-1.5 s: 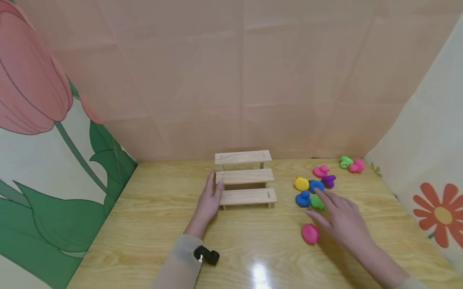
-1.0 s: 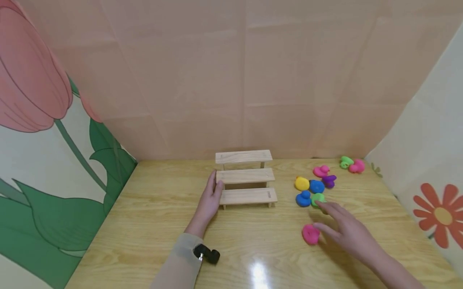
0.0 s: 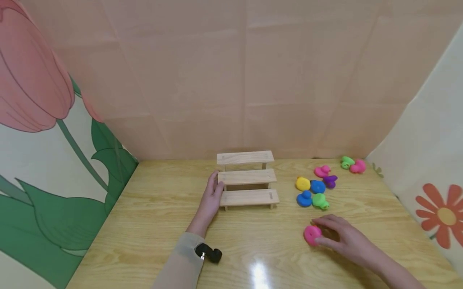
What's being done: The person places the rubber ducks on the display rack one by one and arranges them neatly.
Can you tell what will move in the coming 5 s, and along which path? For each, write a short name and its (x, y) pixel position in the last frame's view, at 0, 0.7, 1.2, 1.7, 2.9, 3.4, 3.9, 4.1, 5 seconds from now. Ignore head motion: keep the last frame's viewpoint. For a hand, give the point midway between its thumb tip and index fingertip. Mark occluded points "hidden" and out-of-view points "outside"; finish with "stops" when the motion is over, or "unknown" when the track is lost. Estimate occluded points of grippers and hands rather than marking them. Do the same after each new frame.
pink rubber duck: (313, 235) (312, 235) (311, 224) (307, 201) (287, 169) (270, 163) (255, 159) (250, 159) (234, 159)
right hand: (322, 231) (321, 232) (320, 222) (314, 201) (293, 169) (276, 162) (262, 159) (258, 159) (242, 159)

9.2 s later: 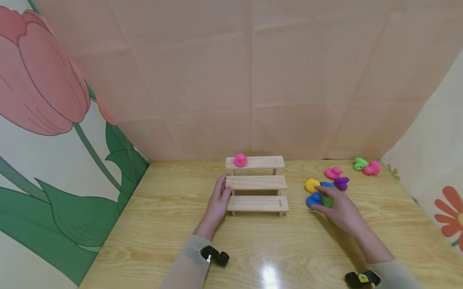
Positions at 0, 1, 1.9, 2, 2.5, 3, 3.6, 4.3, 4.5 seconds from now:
blue rubber duck: (313, 201) (313, 203) (314, 204) (314, 203) (310, 193) (303, 186) (292, 178) (280, 169) (276, 167)
right hand: (321, 197) (322, 202) (322, 203) (322, 202) (316, 193) (309, 185) (298, 178) (286, 169) (282, 167)

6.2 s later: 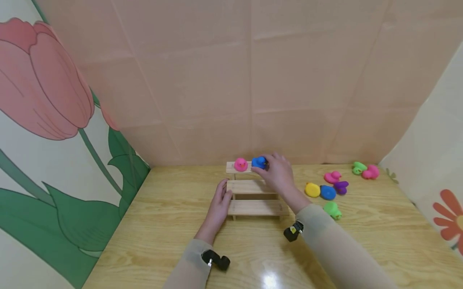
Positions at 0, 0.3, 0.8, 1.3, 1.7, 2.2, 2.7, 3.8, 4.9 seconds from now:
right hand: (265, 164) (266, 164) (268, 163) (265, 165) (265, 165) (270, 166) (291, 169) (320, 180) (318, 186)

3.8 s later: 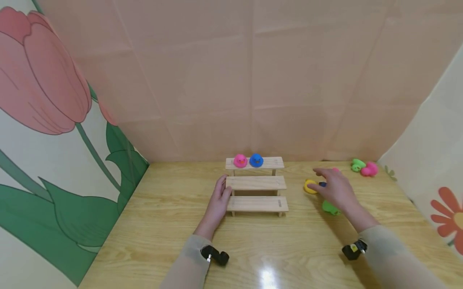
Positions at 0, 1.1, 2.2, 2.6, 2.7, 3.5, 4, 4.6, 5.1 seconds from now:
yellow rubber duck: (310, 186) (310, 186) (306, 177) (302, 170) (302, 168) (291, 162) (282, 159) (279, 160) (277, 162)
right hand: (319, 178) (317, 183) (314, 176) (311, 170) (311, 169) (303, 164) (295, 161) (292, 161) (288, 165)

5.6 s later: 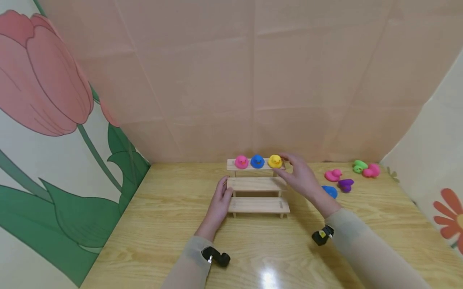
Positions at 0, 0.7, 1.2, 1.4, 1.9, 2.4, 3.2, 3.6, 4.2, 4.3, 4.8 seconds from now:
right hand: (285, 162) (284, 163) (287, 163) (296, 164) (316, 176) (330, 187) (337, 207) (338, 211) (337, 210) (336, 209) (331, 203)

